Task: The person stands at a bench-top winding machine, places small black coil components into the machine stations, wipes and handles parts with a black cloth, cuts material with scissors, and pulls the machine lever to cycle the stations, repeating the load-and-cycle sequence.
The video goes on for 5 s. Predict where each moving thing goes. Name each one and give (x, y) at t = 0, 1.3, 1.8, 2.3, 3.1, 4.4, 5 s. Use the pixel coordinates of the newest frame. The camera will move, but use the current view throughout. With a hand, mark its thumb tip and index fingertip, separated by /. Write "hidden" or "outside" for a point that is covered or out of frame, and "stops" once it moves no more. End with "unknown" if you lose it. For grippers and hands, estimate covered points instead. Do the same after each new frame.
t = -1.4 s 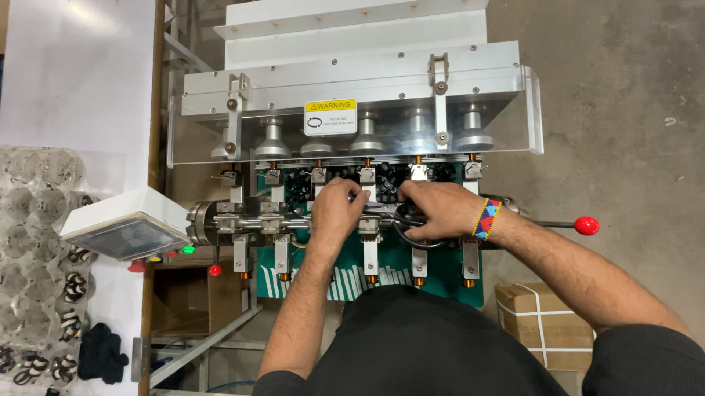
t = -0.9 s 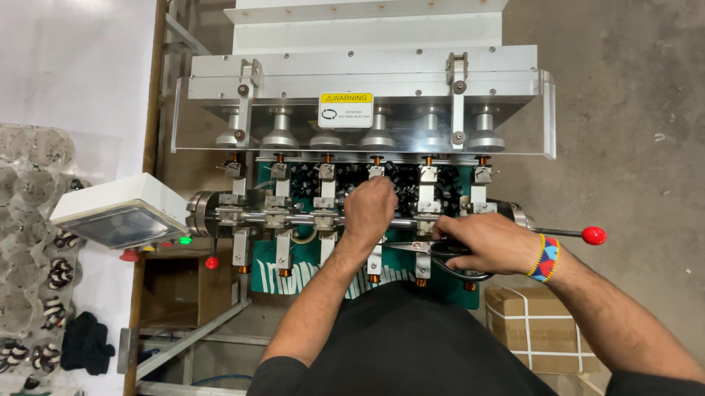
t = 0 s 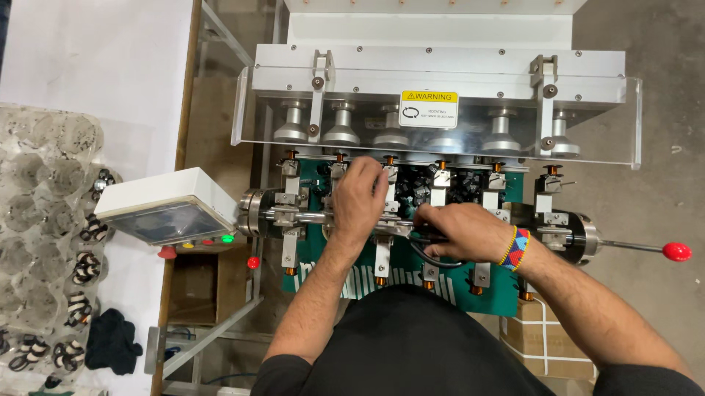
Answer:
black-handled scissors: (420, 234) (369, 243) (333, 217) (295, 214) (470, 264) (502, 249) (502, 249)
copper coil on black bobbin: (527, 295) (527, 295) (527, 295) (527, 295) (527, 295) (527, 295) (494, 324)
left hand: (385, 178)/(380, 177) (352, 186)/(350, 186) (313, 179)/(312, 178) (284, 172)/(281, 173) (314, 179)/(310, 177) (477, 282)/(467, 286) (463, 331)/(465, 313)
right hand: (428, 253)/(420, 221) (394, 263)/(390, 231) (363, 254)/(366, 210) (335, 242)/(333, 213) (462, 270)/(465, 254) (515, 304)/(504, 290) (486, 302)/(479, 321)

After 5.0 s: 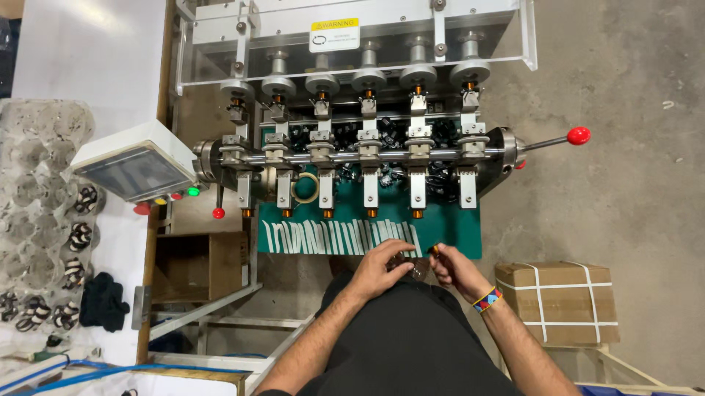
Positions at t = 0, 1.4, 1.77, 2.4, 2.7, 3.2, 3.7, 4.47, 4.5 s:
copper coil on black bobbin: (434, 251) (348, 236) (359, 244) (358, 239) (351, 242) (338, 252) (350, 254) (423, 265) (425, 268)
white tape strip: (418, 240) (418, 240) (418, 240) (367, 255) (364, 259) (339, 254) (357, 252) hidden hidden
left hand: (411, 266)/(414, 249) (352, 245)/(356, 229) (361, 255)/(359, 237) (363, 253)/(358, 225) (358, 255)/(360, 235) (333, 253)/(345, 243) (344, 259)/(358, 245) (410, 271)/(418, 249) (411, 273)/(420, 255)
right hand: (442, 245)/(436, 264) (348, 267)/(349, 273) (420, 239)/(426, 225) (370, 256)/(370, 243) (366, 258)/(372, 239) (352, 259)/(353, 257) (368, 256)/(370, 250) (418, 276)/(421, 256) (419, 279)/(421, 259)

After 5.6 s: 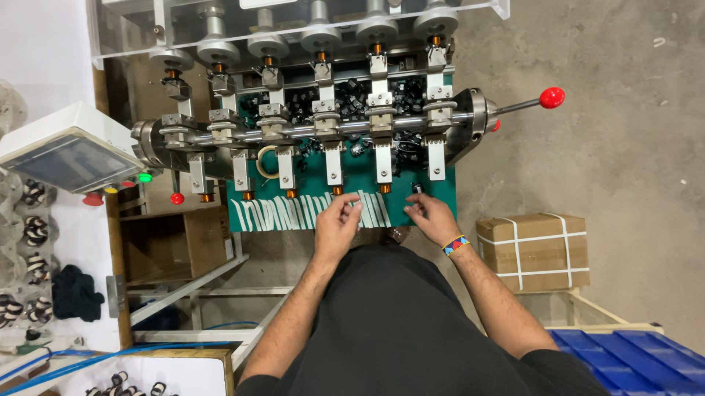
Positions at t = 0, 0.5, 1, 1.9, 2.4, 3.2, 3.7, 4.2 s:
copper coil on black bobbin: (384, 188) (384, 188) (385, 189) (278, 222) (305, 221) (322, 223) (317, 217) (295, 223)
white tape strip: hidden hidden hidden (381, 211) (381, 211) (381, 211) (333, 228) (323, 233)
left hand: (362, 204)/(358, 194) (358, 201)/(358, 198) (397, 203)/(402, 208) (305, 230)/(308, 208) (321, 233)/(325, 215) (330, 233)/(326, 213) (332, 230)/(326, 200) (314, 234)/(314, 215)
right hand: (406, 210)/(409, 200) (402, 221)/(403, 212) (392, 181)/(380, 187) (329, 226)/(326, 248) (325, 236)/(329, 237) (378, 194)/(378, 186) (340, 229)/(336, 218) (331, 249)/(333, 251)

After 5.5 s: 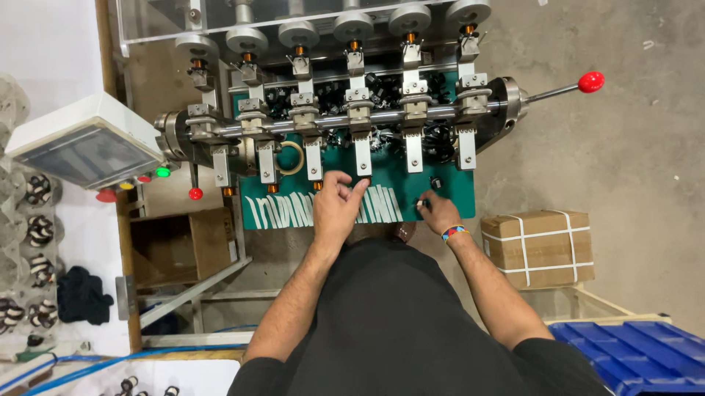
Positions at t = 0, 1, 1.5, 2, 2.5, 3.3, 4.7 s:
copper coil on black bobbin: (365, 180) (349, 230) (311, 202) (336, 221) (367, 228) (338, 214) (351, 206)
white tape strip: hidden (394, 205) (394, 205) (394, 205) (394, 205) (394, 205) (366, 212)
left hand: (368, 190)/(350, 182) (343, 243)/(350, 223) (320, 212)/(327, 193) (341, 227)/(346, 208) (365, 230)/(370, 213) (344, 224)/(340, 204) (357, 215)/(359, 197)
right hand: (414, 203)/(418, 194) (364, 216)/(366, 240) (349, 229)/(346, 237) (358, 223)/(358, 232) (381, 212)/(380, 216) (393, 192)/(394, 181) (385, 214)/(375, 228)

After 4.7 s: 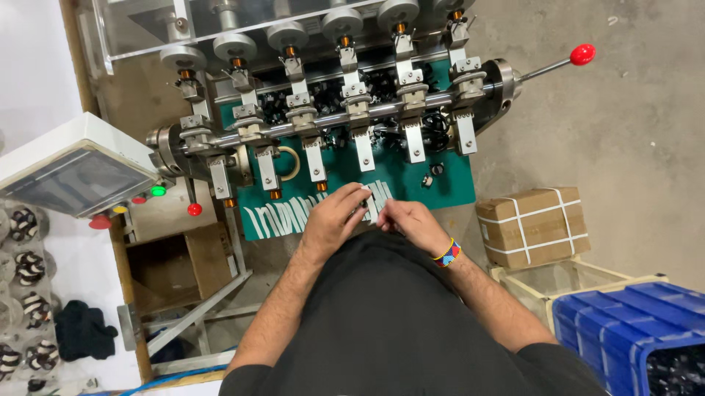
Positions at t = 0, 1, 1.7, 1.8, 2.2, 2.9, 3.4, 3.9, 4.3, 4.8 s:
copper coil on black bobbin: (362, 200) (358, 215) (352, 225) (369, 221) (425, 178) stops
copper coil on black bobbin: (322, 187) (322, 187) (322, 187) (322, 187) (322, 187) (321, 190) (324, 228) (343, 229) (355, 197) (323, 217)
left hand: (363, 211)/(364, 192) (358, 227)/(352, 189) (356, 224)/(347, 204) (355, 216)/(344, 205) (321, 166)/(321, 162) (340, 210)/(339, 208) (331, 234)/(335, 214) (348, 229)/(352, 212) (360, 210)/(353, 189) (334, 226)/(325, 209)
right hand: (389, 207)/(381, 223) (370, 213)/(368, 205) (359, 235)/(357, 220) (377, 225)/(377, 217) (418, 186)/(426, 180) (329, 188)/(325, 203) (348, 208)/(352, 236) (361, 211)/(361, 216) (362, 226)/(363, 232) (381, 182)/(381, 174)

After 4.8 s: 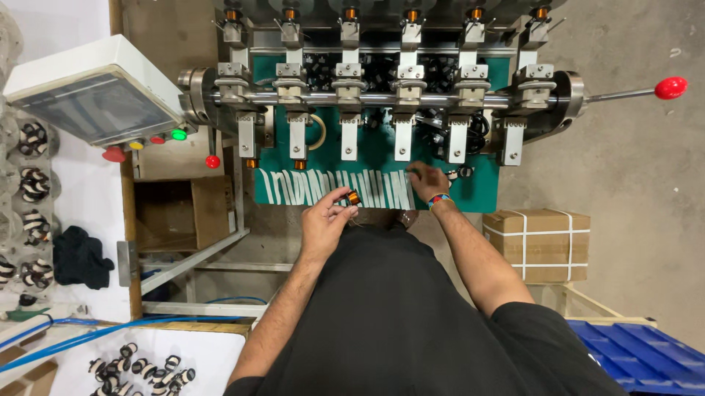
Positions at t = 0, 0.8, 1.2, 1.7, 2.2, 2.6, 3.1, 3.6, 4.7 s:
copper coil on black bobbin: (351, 199) (366, 193) (383, 197) (398, 202) (384, 208) (458, 175) (455, 165) stops
copper coil on black bobbin: (300, 165) (300, 165) (300, 165) (300, 165) (300, 165) (300, 165) (300, 165) (317, 223) (399, 207)
white tape strip: (410, 190) (374, 214) (380, 199) (404, 194) hidden hidden hidden hidden hidden
left hand: (353, 208)/(347, 188) (367, 205)/(373, 184) (371, 196)/(381, 187) (394, 215)/(397, 177) (390, 205)/(380, 184) (307, 146)/(305, 135) (296, 188)/(297, 183) (312, 232)/(322, 211) (392, 212)/(394, 193)
right hand: (406, 172)/(408, 164) (378, 207)/(383, 194) (398, 199)/(398, 195) (412, 195)/(408, 189) (392, 214)/(390, 196) (443, 188)/(454, 183) (331, 165)/(325, 162) (340, 208)/(339, 232) (408, 199)/(406, 204)

